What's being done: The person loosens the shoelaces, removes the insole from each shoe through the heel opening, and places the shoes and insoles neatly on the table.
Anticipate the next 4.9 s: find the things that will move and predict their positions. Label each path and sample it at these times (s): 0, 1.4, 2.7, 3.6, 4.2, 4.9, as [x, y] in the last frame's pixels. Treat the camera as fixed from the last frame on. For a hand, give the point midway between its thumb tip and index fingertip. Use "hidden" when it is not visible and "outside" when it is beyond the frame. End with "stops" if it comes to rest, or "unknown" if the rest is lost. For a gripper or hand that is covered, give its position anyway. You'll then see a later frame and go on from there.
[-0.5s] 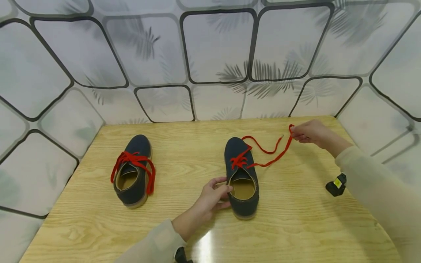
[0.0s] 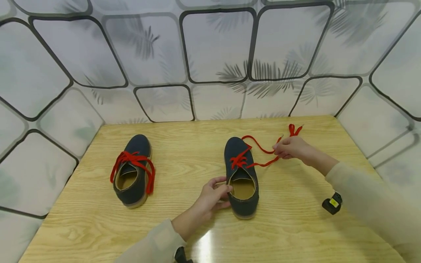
red shoelace: [266, 162] [275, 159] stops
left hand: [229, 182] [230, 182] [230, 181] [241, 189] [241, 194] [247, 194]
right hand: [273, 148] [244, 178] [244, 167] stops

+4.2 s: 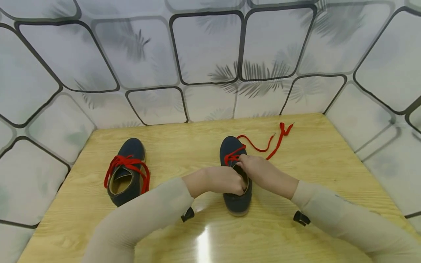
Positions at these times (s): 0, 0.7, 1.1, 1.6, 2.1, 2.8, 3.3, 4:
left hand: [235, 192] [241, 191] [243, 188] [244, 190] [244, 189] [244, 189] [243, 190] [242, 179]

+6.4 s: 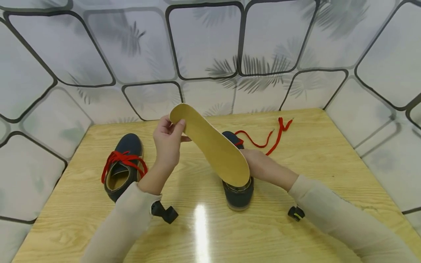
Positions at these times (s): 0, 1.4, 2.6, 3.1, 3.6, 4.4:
tan insole: [212, 145] [174, 175] [168, 206] [172, 207] stops
left hand: [184, 120] [140, 174] [128, 215] [136, 203] [162, 184] [212, 167]

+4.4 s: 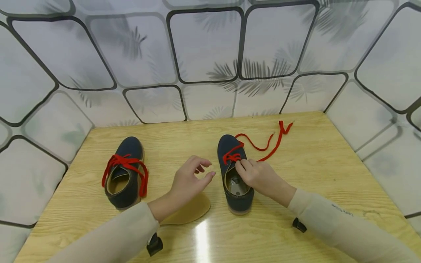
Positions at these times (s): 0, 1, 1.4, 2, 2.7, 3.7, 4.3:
navy shoe with red laces: [236, 173] [236, 173] [247, 167] [261, 160] [276, 151] [292, 147] [293, 148]
left hand: [213, 170] [231, 166] [244, 160] [259, 153] [274, 145] [294, 147] [282, 146]
right hand: [238, 164] [240, 165] [253, 159] [268, 151] [283, 143] [301, 139] [293, 136]

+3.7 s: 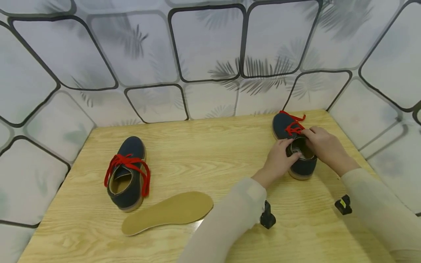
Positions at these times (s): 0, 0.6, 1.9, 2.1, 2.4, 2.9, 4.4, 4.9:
left hand: [297, 146] [285, 145] [230, 149] [222, 148] [205, 148] [176, 151] [107, 176] [117, 174]
right hand: [303, 137] [296, 135] [257, 143] [249, 146] [238, 151] [223, 155] [165, 171] [144, 170]

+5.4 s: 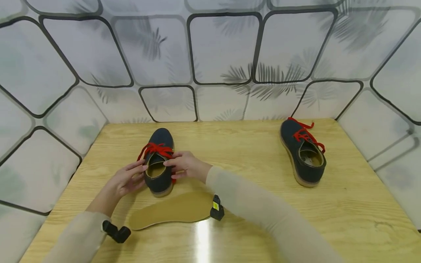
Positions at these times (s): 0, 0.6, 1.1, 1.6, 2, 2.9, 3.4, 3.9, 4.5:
navy shoe with red laces: [159, 162] [177, 155] [189, 154] [203, 155] [210, 155] [224, 160] [232, 165] [240, 173] [245, 180]
left hand: [147, 163] [165, 155] [177, 153] [191, 154] [198, 154] [212, 159] [222, 165] [230, 172] [232, 180]
right hand: [167, 160] [185, 153] [197, 152] [212, 154] [219, 156] [234, 160] [242, 165] [250, 175] [256, 182]

